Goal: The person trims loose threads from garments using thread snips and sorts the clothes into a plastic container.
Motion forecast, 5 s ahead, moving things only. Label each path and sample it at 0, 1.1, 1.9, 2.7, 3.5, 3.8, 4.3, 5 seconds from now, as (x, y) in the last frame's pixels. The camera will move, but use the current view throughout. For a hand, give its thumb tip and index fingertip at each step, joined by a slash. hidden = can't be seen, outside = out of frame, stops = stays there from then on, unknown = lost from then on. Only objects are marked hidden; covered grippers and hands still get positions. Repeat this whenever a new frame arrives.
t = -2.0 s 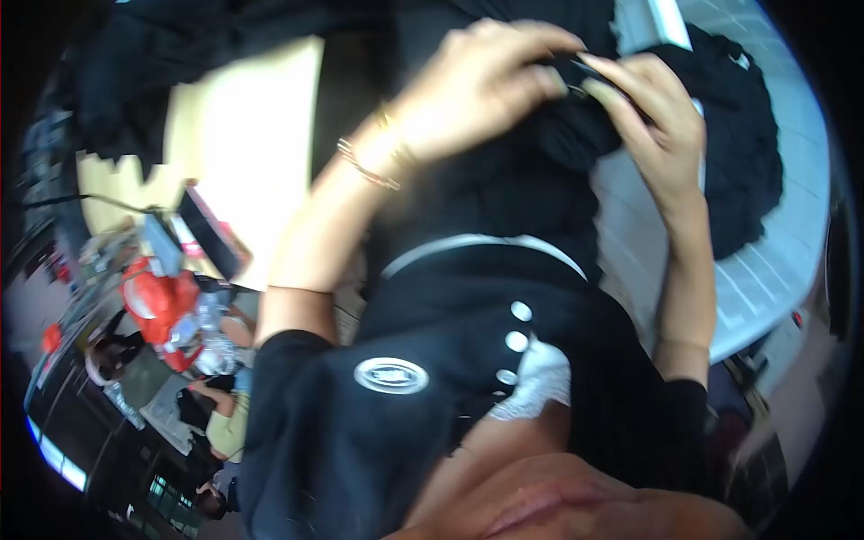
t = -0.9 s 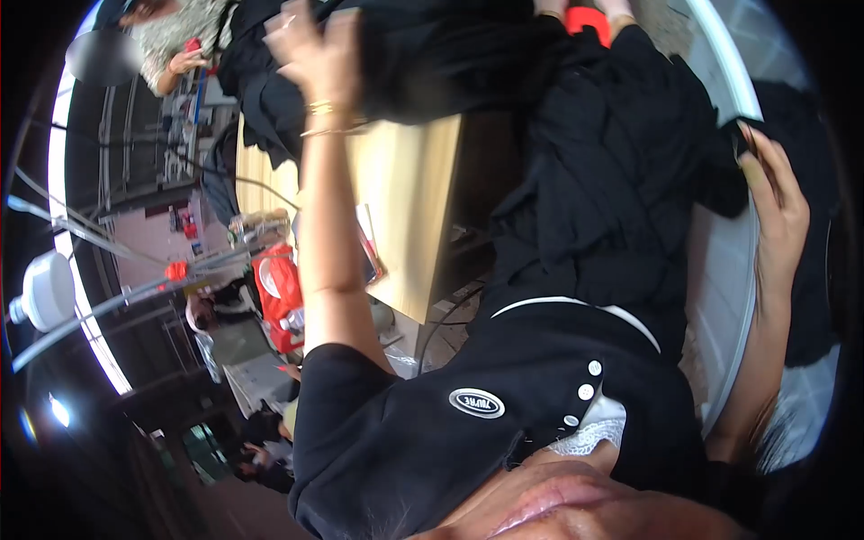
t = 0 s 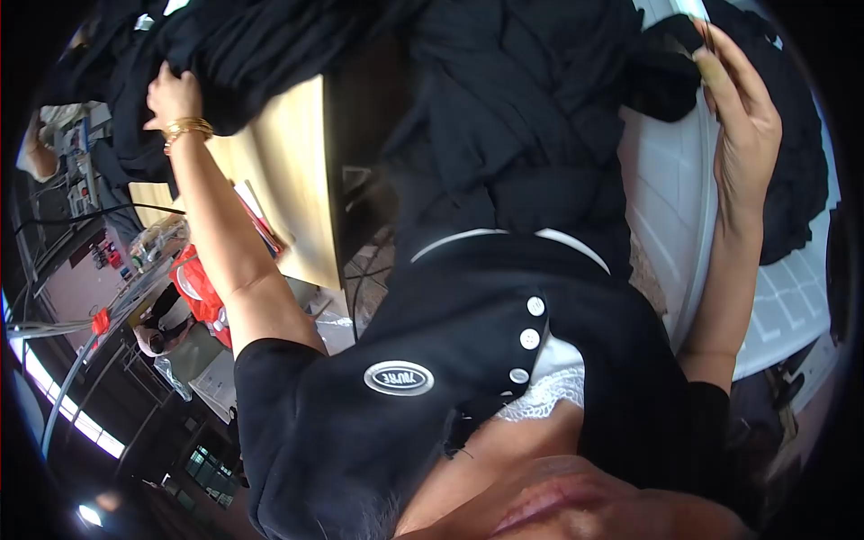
black thread snips: (710, 49) (733, 45) (683, 49) hidden hidden hidden (547, 121) (540, 70)
black garment: (527, 88) (528, 50) (509, 63) (473, 32) (590, 28) (542, 40) (437, 59) (476, 50)
left hand: (183, 74)/(163, 62) (673, 169)/(674, 154) (412, 59)/(413, 61) unknown
right hand: (706, 65)/(704, 32) (738, 44)/(734, 16) (680, 43)/(674, 13) (557, 31)/(535, 14) unknown

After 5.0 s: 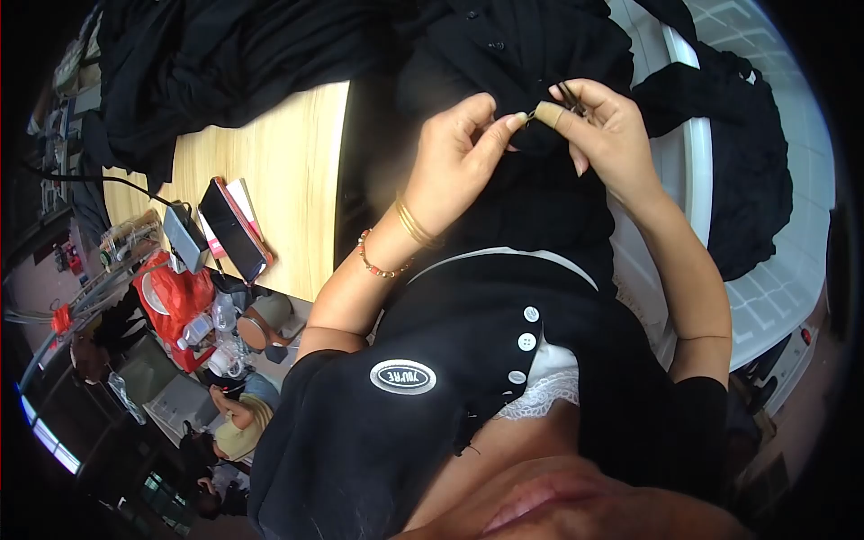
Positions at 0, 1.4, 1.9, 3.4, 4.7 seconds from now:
black thread snips: (571, 100) (648, 97) (643, 97) (624, 77) (613, 73)
black garment: (520, 74) (605, 92) (601, 96) (555, 88) (580, 76)
left hand: (516, 122)/(483, 144) (578, 69)/(590, 65) (566, 70)/(577, 65) (569, 45)/(585, 55) (558, 37)/(571, 48)
right hand: (542, 111)/(540, 95) (627, 108)/(627, 67) (623, 104)/(622, 71) (606, 85)/(603, 45) (599, 78)/(601, 39)

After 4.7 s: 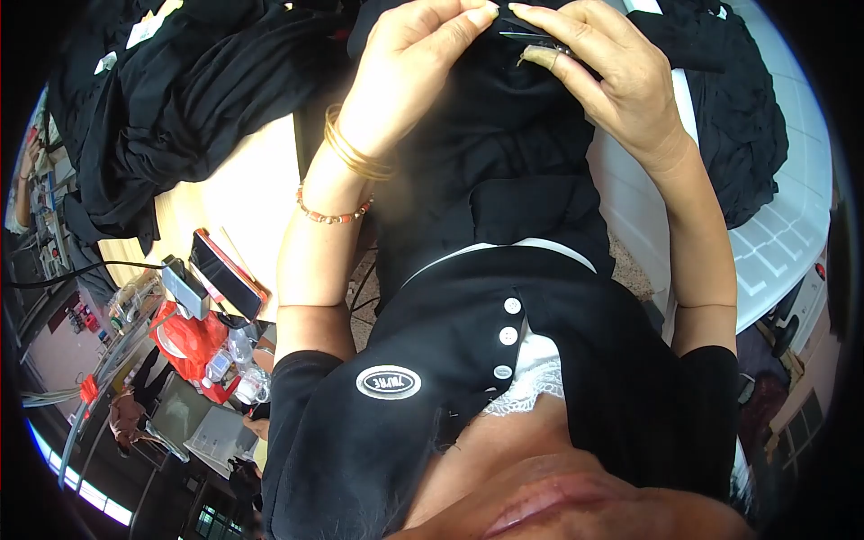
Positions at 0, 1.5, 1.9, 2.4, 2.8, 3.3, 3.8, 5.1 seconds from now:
black thread snips: (551, 43) hidden hidden (656, 30) (619, 42) (621, 42) hidden (630, 36)
black garment: (493, 67) (191, 74) (201, 77) stops
black garment: hidden (564, 92) (551, 72) (561, 32) (555, 62) (566, 81) (557, 57) (558, 77)
left hand: (478, 18)/(498, 26) (75, 110)/(55, 111) (511, 5)/outside outside (537, 5)/(556, 11) (547, 34)/(556, 28) (519, 43)/(530, 16) (536, 49)/(550, 30)
right hand: (536, 53)/(527, 8) (674, 5)/outside outside (622, 31)/outside (596, 48)/outside (581, 46)/(581, 40) (628, 3)/(625, 4) (582, 47)/(577, 1)

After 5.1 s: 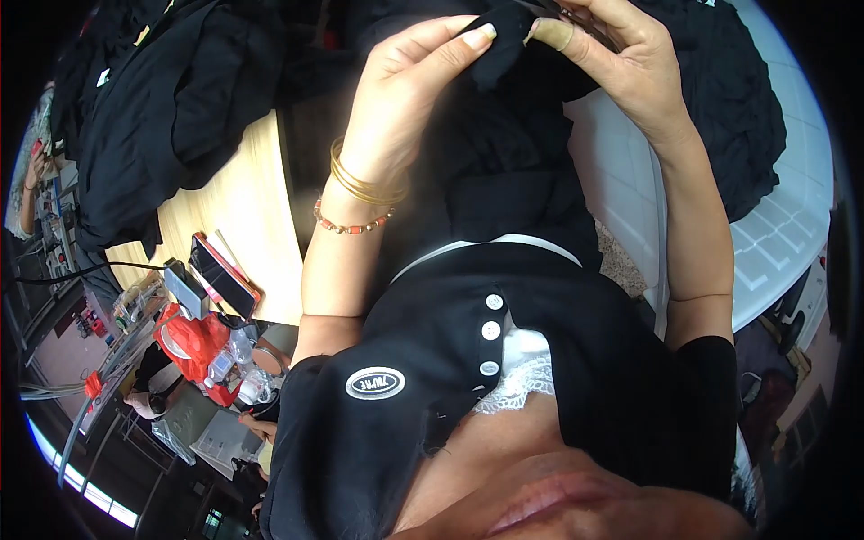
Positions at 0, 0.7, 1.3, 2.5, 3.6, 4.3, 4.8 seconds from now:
black thread snips: (578, 16) (553, 38) (595, 17) (569, 11) hidden hidden hidden
black garment: (506, 67) (500, 72) (512, 74) (449, 47) (166, 123) (158, 142) (158, 142)
black garment: hidden hidden hidden hidden (470, 97) (505, 72) (486, 75)
left hand: (479, 43)/(495, 22) (449, 40)/(464, 22) (485, 59)/(499, 39) (457, 62)/(442, 30) (41, 232)/(34, 240) (498, 89)/(506, 47) (378, 59)/(375, 20)
right hand: (528, 34)/outside (531, 52)/(516, 7) (543, 21)/(543, 18) (550, 24)/outside (548, 12)/outside outside outside

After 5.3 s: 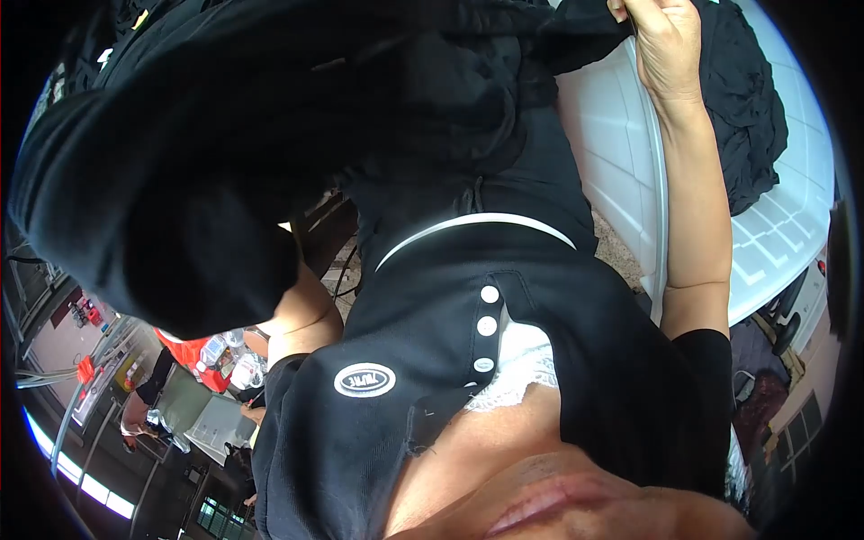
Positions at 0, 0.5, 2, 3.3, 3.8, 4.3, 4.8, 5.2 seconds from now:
black thread snips: hidden hidden (550, 17) (692, 66) hidden hidden hidden hidden
black garment: (324, 108) (437, 104) (364, 128) (443, 193) (554, 96) (555, 94) (545, 93) (458, 90)
left hand: (110, 187)/(91, 120) (500, 239)/(545, 251) outside outside (491, 96)/(503, 64) (521, 70)/(506, 30) (495, 65)/(474, 27) (356, 128)/(366, 88)
right hand: outside outside (504, 31)/outside (592, 75)/(569, 54) outside outside outside outside

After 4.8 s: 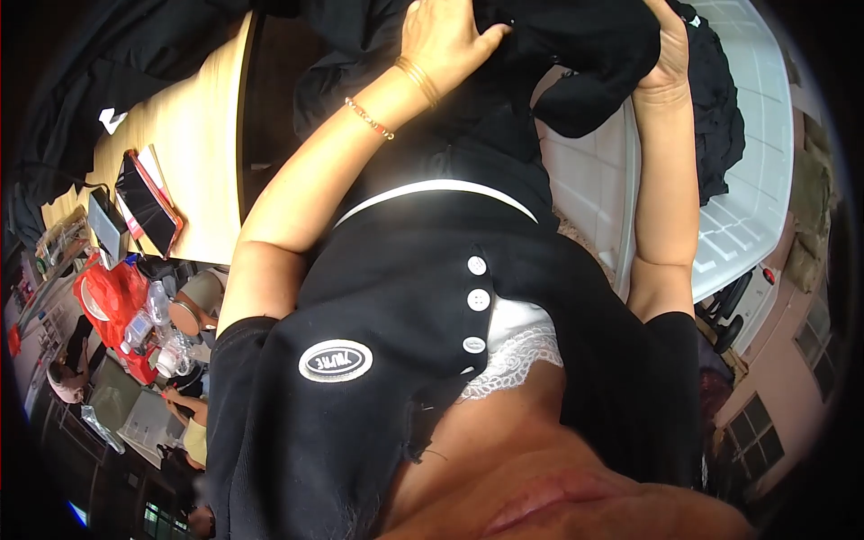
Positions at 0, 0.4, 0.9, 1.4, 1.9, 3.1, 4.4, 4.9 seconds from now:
black thread snips: hidden hidden outside (517, 28) (495, 23) (438, 64) (439, 61) (440, 57)
black garment: (540, 47) (461, 25) (397, 49) (420, 44) (398, 44) (389, 79) (403, 70) (407, 71)
left hand: (492, 20)/outside (345, 45)/(366, 9) (304, 51)/(298, 17) (339, 58)/(337, 24) (330, 51)/(328, 23) (371, 71)/(383, 55) (396, 62)/(399, 43) (404, 63)/(403, 44)
right hand: outside outside outside (492, 29)/(496, 16) (465, 28)/(467, 4) (420, 77)/(413, 43) (428, 76)/(425, 35) (429, 72)/(424, 34)

